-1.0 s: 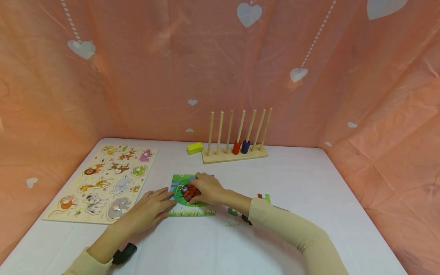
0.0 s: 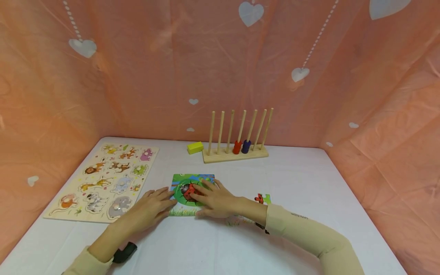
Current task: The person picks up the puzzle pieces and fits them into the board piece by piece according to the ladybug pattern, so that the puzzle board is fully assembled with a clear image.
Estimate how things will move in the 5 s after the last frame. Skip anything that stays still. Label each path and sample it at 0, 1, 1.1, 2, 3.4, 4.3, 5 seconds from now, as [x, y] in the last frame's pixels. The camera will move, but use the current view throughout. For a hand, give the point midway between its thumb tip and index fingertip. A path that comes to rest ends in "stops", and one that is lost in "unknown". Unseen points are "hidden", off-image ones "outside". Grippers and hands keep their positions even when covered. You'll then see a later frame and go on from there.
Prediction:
red and green puzzle piece: [263, 199] [263, 199] [263, 199] [263, 199] [250, 193] [206, 188] [206, 190]
right hand: [189, 205] [198, 204] [207, 200] [261, 198] [247, 190] [199, 189] [198, 192]

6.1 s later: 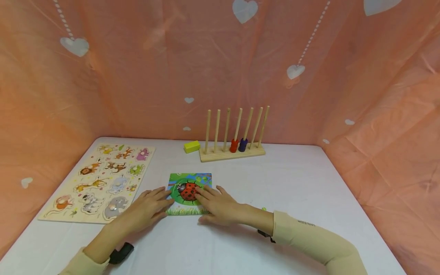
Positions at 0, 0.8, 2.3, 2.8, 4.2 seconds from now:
dark green and white puzzle piece: hidden hidden [227, 214] [209, 202] [175, 201]
right hand: [193, 208] [194, 210] [223, 215] [202, 203] [171, 203]

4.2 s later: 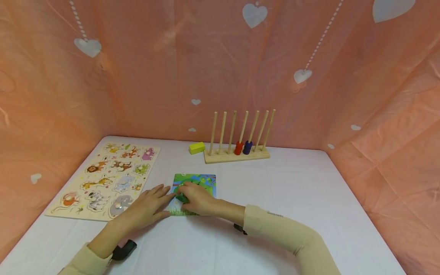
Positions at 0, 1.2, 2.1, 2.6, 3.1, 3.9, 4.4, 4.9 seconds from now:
grass puzzle piece with dark tabs: [250, 214] [250, 214] [250, 214] [249, 215] [249, 216] [248, 213] [216, 199] [194, 202]
right hand: [176, 203] [175, 221] [179, 221] [235, 214] [244, 217] [247, 215] [209, 200] [187, 201]

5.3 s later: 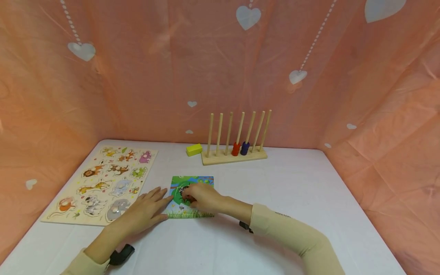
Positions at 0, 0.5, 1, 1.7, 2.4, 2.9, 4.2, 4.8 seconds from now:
light green and white puzzle piece: [267, 220] [267, 220] [267, 220] [267, 220] [267, 220] [267, 220] [268, 223] [232, 209]
right hand: [184, 205] [183, 207] [183, 208] [181, 234] [178, 237] [183, 239] [265, 223] [229, 205]

